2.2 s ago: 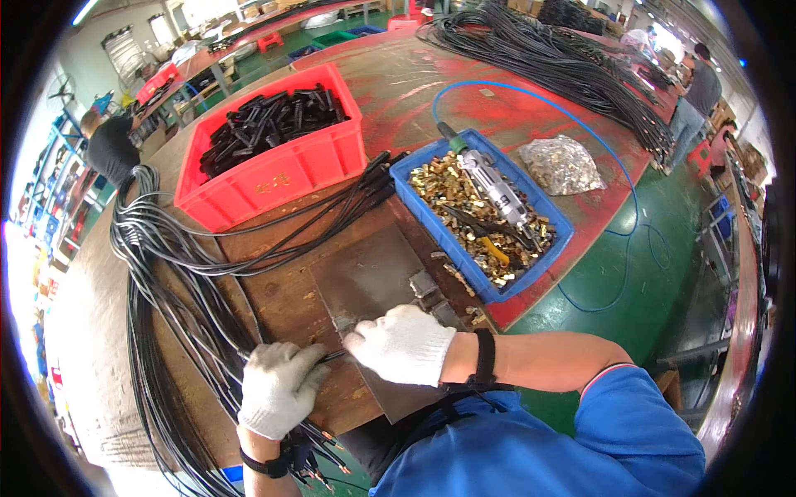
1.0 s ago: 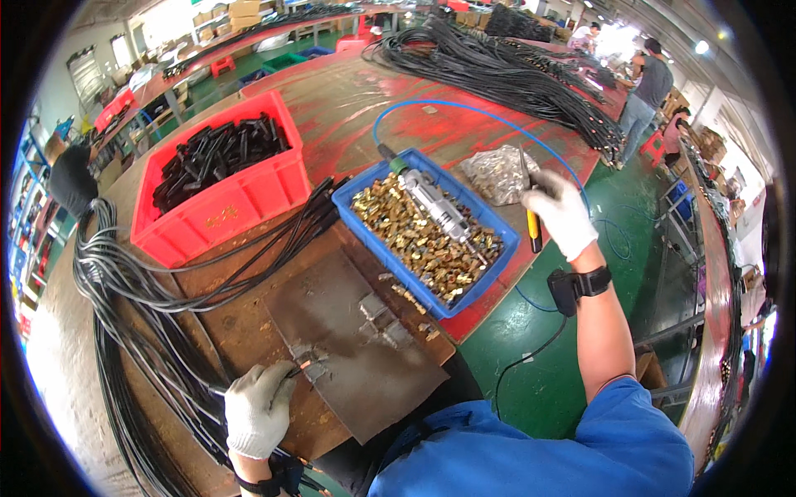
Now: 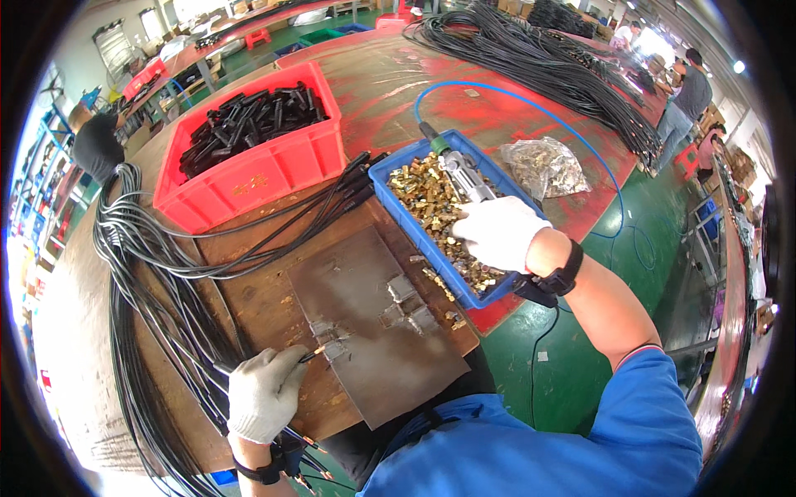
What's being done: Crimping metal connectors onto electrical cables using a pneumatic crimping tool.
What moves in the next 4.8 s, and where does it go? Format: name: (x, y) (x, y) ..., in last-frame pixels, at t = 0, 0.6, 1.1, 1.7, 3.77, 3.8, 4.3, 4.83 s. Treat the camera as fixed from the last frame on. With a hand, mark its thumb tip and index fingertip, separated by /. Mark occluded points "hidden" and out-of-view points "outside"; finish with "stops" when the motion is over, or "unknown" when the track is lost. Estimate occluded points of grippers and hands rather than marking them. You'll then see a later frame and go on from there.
silver pneumatic tool with green collar: (463, 175) (463, 175) (463, 175) (463, 175) (463, 175) (463, 175) (499, 160) (326, 262)
black cable with sleeve: (306, 358) (319, 351) (308, 346) (312, 341) (319, 342) stops
brass connector: hidden (466, 219) (330, 326) (330, 328) (332, 335) stops
left hand: (301, 369)/(302, 353) (311, 363)/(312, 343) (299, 365)/(303, 331) (300, 362)/(305, 328) (315, 350)/(312, 341) stops
right hand: (474, 242)/(473, 240) (462, 227)/(461, 221) (339, 331)/(325, 319) (337, 330)/(327, 318) (414, 223)/(416, 202) (435, 196)/(440, 169) (488, 156)/(493, 153) (306, 280)/(294, 248)

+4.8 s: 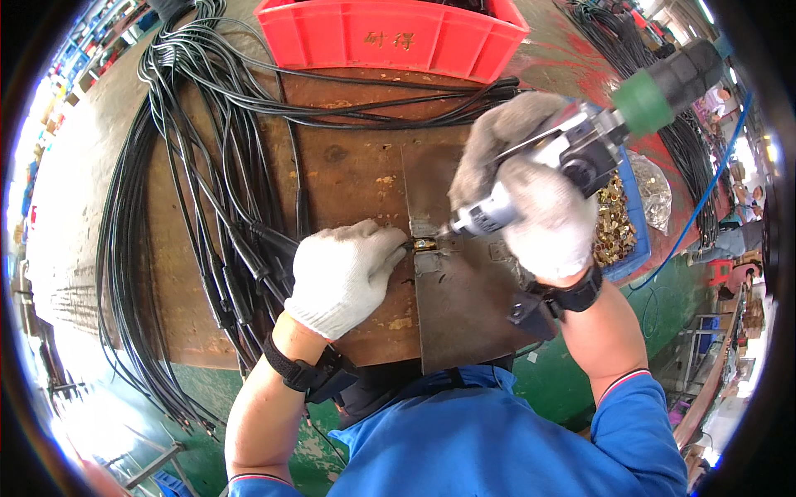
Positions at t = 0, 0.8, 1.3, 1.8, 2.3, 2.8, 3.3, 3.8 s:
silver pneumatic tool with green collar: (572, 155) (507, 178) (504, 164) (500, 152) (612, 149) (608, 171) stops
black cable with sleeve: (407, 246) (397, 249) (405, 242) (404, 239) (393, 251) (419, 237) (438, 237) (410, 193)
brass connector: (425, 245) hidden hidden hidden (415, 248) (445, 233) (456, 235) (500, 181)
left hand: (396, 253)/(396, 241) (394, 252)/(389, 248) (391, 250)/(389, 246) (392, 249)/(390, 242) (382, 258)/(381, 244) (408, 252)/(408, 233) (422, 254)/(423, 236) (322, 213)/(330, 163)
right hand: (514, 163)/(507, 117) (424, 270)/(403, 228) (403, 233)/(406, 191) (407, 220)/(405, 176) (593, 115)/(595, 116) (524, 204)/(503, 182) (463, 222)/(445, 217) (518, 167)/(493, 171)

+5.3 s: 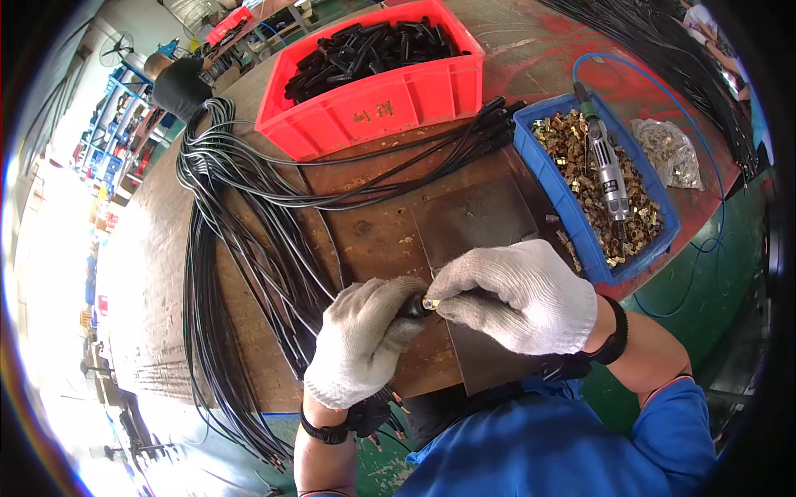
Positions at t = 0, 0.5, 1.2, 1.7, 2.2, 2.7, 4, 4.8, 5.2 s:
black cable with sleeve: (414, 307) (428, 296) (415, 253) (363, 211) (390, 224) (407, 279) (456, 157) stops
brass connector: (430, 303) (444, 292) hidden hidden hidden (451, 287) hidden hidden hidden
black cable with sleeve: hidden hidden hidden hidden hidden hidden (371, 369) (415, 305) (422, 294)
left hand: (425, 322)/(419, 286) (429, 315)/(429, 280) (417, 263)/(413, 198) (398, 172)/(434, 206) (434, 206)/(444, 198) (338, 244)/(400, 242) (210, 344)/(241, 336) (391, 315)/(397, 299) (412, 306)/(416, 291)
right hand: (449, 309)/(440, 295) (460, 294)/(453, 284) (434, 225)/(427, 243) (461, 159)/(433, 184) (419, 206)/(406, 217) (427, 320)/(422, 268) (376, 383)/(397, 357) (452, 315)/(453, 303) (554, 172)/(548, 166)

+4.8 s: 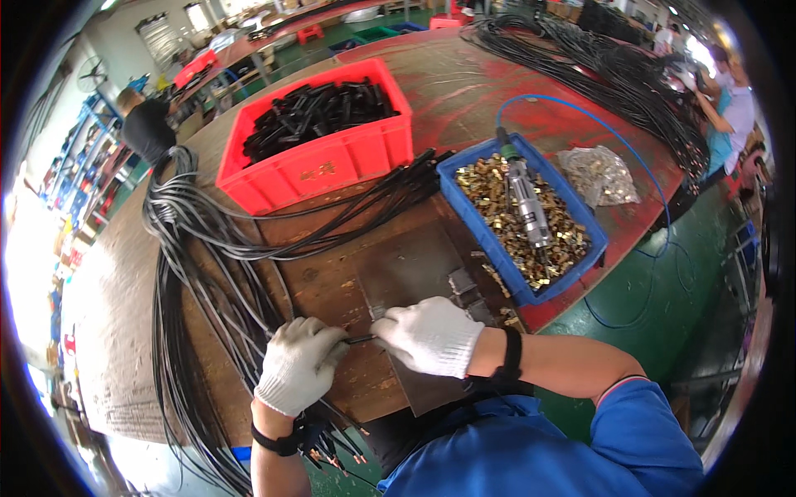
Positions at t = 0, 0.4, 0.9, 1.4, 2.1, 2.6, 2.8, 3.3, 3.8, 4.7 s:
silver pneumatic tool with green collar: (524, 195) (524, 195) (524, 195) (524, 195) (524, 195) (524, 195) (524, 195) (524, 195) (524, 195) (571, 159)
black cable with sleeve: (358, 339) (363, 330) (367, 324) (364, 321) (363, 320) (367, 321) (368, 323) (377, 328) stops
brass connector: hidden hidden hidden (408, 296) (388, 310) (384, 314) (382, 318) (386, 325) (390, 319) (394, 320)
left hand: (338, 349)/(342, 335) (355, 341)/(358, 327) (360, 335)/(363, 318) (356, 334)/(359, 313) (353, 336)/(355, 311) (360, 335)/(360, 314) (361, 334)/(361, 319) (371, 337)/(368, 329) stops
right hand: (392, 346)/(392, 335) (473, 214)/(470, 208) (505, 211)/(497, 202) (417, 289)/(408, 282) (396, 300)/(380, 299) (392, 302)/(384, 303) (386, 309)/(382, 307) (393, 317)/(391, 310) (394, 316)/(394, 310) (566, 166)/(560, 141)

